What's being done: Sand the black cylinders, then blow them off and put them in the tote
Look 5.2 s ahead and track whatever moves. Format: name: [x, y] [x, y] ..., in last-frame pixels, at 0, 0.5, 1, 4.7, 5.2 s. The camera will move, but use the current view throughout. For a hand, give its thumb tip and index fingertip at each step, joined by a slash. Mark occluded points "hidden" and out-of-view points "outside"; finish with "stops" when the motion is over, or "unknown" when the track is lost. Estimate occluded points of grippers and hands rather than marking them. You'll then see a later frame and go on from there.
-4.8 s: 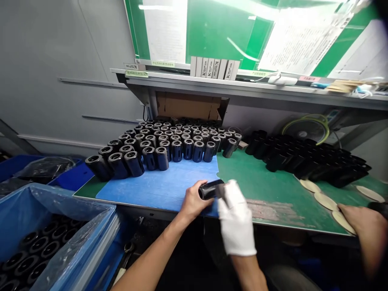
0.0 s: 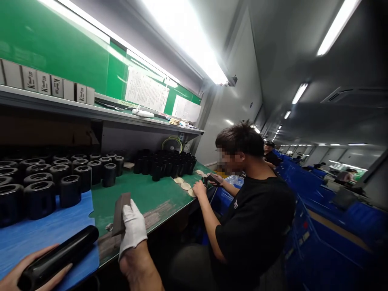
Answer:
gray sanding block: [121, 213] [127, 217] [83, 252] hidden hidden
right hand: [116, 216]/[109, 203] [120, 213]/[120, 206] [81, 261]/[84, 235] unknown

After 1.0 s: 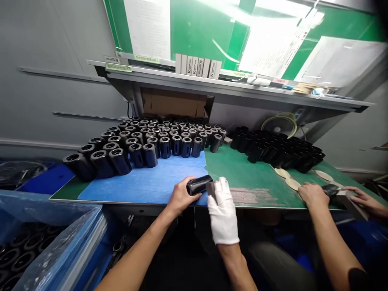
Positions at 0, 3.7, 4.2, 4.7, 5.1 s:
gray sanding block: [212, 190] hidden hidden [198, 176] hidden

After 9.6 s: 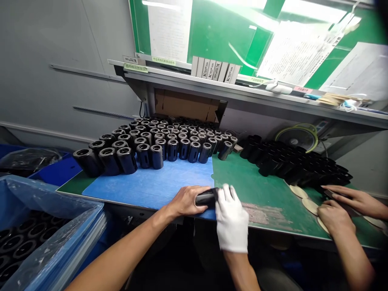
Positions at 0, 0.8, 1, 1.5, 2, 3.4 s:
black cylinder: [206, 197] [209, 194] [208, 195] [203, 197] [205, 195] [193, 174]
gray sanding block: hidden [248, 198] [235, 195] [208, 193] [214, 189] hidden
left hand: [205, 205]/[213, 188] [205, 205]/[212, 186] [205, 205]/[212, 188] [205, 205]/[210, 190] [205, 205]/[210, 190] [196, 188]/[193, 167]
right hand: [217, 193]/[217, 183] [245, 199]/[247, 187] [232, 201]/[236, 185] [226, 191]/[224, 180] [233, 189]/[232, 182] unknown

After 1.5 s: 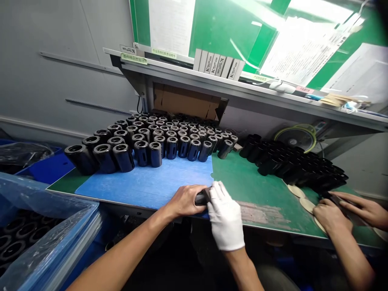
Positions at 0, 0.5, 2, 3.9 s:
black cylinder: [203, 197] [205, 195] [194, 174] [173, 151]
left hand: [205, 206]/[211, 190] [205, 206]/[210, 191] [198, 189]/[194, 167] [209, 162]/[216, 164]

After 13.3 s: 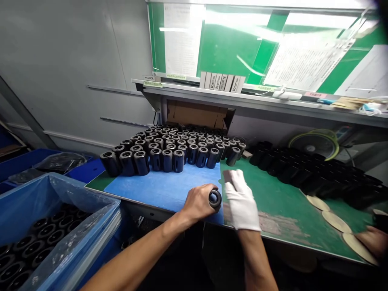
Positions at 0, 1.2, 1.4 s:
gray sanding block: [229, 179] [215, 185] hidden
left hand: [220, 206]/[220, 194] [214, 200]/[215, 198] [217, 202]/[216, 196]
right hand: [230, 187]/[228, 178] [216, 206]/[213, 186] unknown

